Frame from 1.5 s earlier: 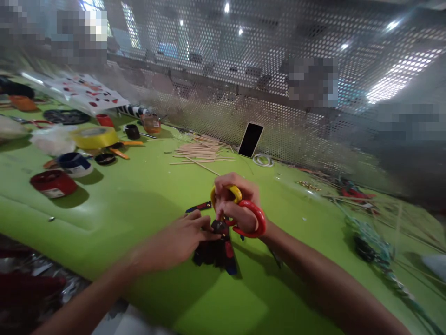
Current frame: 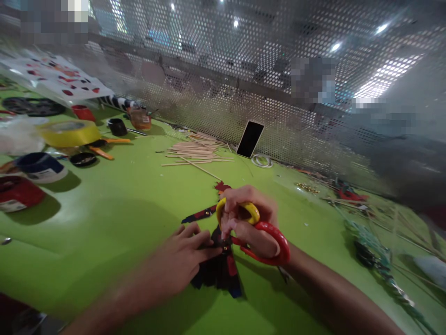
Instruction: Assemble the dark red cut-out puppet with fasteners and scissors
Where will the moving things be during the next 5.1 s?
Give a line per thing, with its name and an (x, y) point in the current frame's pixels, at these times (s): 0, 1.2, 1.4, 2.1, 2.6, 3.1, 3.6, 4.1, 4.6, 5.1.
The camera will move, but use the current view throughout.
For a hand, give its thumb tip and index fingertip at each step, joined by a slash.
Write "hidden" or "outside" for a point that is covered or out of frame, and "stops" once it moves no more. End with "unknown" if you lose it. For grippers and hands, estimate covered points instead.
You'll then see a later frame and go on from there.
red and yellow scissors: (242, 234) (315, 247) (321, 248) (328, 268) stops
dark red cut-out puppet: (219, 231) (219, 231) (219, 231) (227, 246) (230, 265) (244, 252) (248, 266) (243, 259) (246, 264) (247, 261)
dark red puppet leg piece with white joint: (232, 272) (232, 272) (232, 272) (232, 272) (256, 294) (259, 212) (262, 224) (262, 226) (263, 221) (259, 218)
left hand: (198, 256)/(224, 251) (196, 258)/(222, 252) (198, 256)/(224, 251) (205, 257)/(219, 250) (230, 273)/(249, 263) (255, 227)/(248, 216) (260, 254)/(251, 233) (245, 241)/(247, 223) (250, 246)/(257, 243) (247, 240)/(252, 240)

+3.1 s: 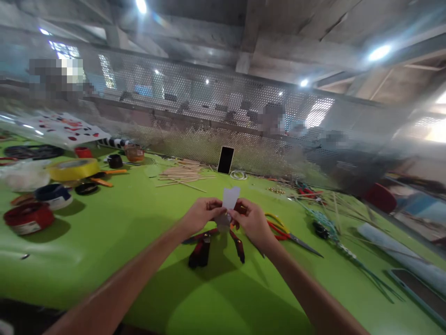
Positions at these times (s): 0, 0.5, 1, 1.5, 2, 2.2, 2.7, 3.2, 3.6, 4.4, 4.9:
left hand: (230, 210)/(227, 208) (234, 224)/(229, 217) (226, 223)/(225, 209) (228, 223)/(233, 220) (227, 222)/(230, 221) (223, 218)/(227, 217) (226, 220)/(230, 222) (225, 218)/(224, 222) (230, 221)/(233, 222) (228, 218)/(230, 222) (229, 221)/(228, 224)
right hand: (225, 212)/(227, 210) (230, 214)/(232, 221) (230, 218)/(231, 221) (231, 218)/(234, 226) (233, 220)/(238, 228) (232, 222)/(236, 229) (233, 221)/(233, 228) (233, 222)/(234, 229) (233, 220)/(232, 227) (230, 217)/(230, 223) (227, 216)/(231, 224)

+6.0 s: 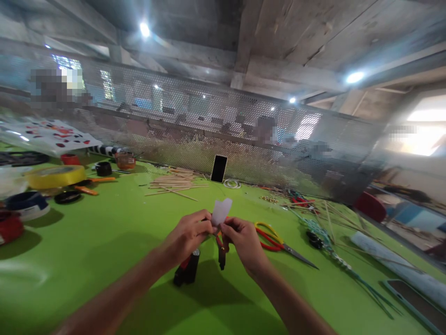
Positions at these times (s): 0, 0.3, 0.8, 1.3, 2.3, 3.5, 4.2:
dark red cut-out puppet: (217, 234) (215, 232) (213, 239) (209, 239) (211, 233) (196, 228) (172, 267)
dark red puppet leg piece with white joint: (221, 211) (225, 209) (225, 213) (221, 217) (230, 214) (233, 277) (233, 277)
black and red puppet leg piece: (187, 269) (187, 269) (187, 269) (187, 269) (187, 269) (185, 271) (194, 317)
left hand: (214, 231)/(215, 239) (213, 224)/(213, 213) (216, 230)/(222, 229) (209, 234)/(217, 231) (216, 232)/(218, 235) (205, 227)/(208, 229) (178, 277)/(187, 281)
right hand: (217, 223)/(220, 232) (221, 221)/(223, 228) (220, 223)/(222, 225) (220, 228)/(221, 231) (224, 225)/(223, 221) (190, 286)/(183, 274) outside/(197, 331)

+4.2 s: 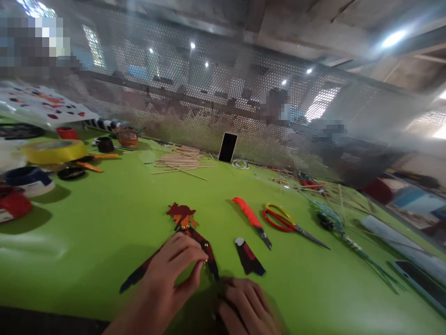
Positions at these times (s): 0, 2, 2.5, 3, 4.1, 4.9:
dark red cut-out puppet: (190, 247) hidden hidden (190, 255) (185, 249) (181, 250)
black and red puppet leg piece: (220, 298) hidden hidden (211, 272) (204, 268) (202, 269)

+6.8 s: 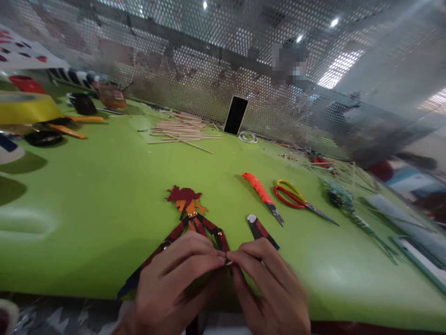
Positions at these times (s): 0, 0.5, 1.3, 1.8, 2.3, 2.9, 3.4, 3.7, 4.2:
dark red cut-out puppet: (197, 230) (196, 231) (204, 229) (211, 230) (228, 224) (232, 222) (233, 223) (230, 222) (237, 211)
dark red puppet leg piece with white joint: (261, 231) (261, 231) (261, 231) (261, 231) (261, 231) (261, 231) (261, 231) (261, 231) (270, 276)
black and red puppet leg piece: (229, 262) (227, 264) (241, 251) (245, 263) (236, 270) (226, 278) (226, 279) (227, 277) (245, 257)
left hand: (218, 267)/(227, 266) (214, 265)/(224, 267) (221, 277)/(227, 269) (216, 269)/(231, 270) (216, 264)/(235, 258) (201, 256)/(237, 238) (208, 252)/(233, 243) (220, 279)/(232, 248) (240, 254)/(246, 230)
right hand: (239, 262)/(227, 259) (235, 265)/(225, 264) (235, 267)/(215, 274) (257, 273)/(245, 277) unknown

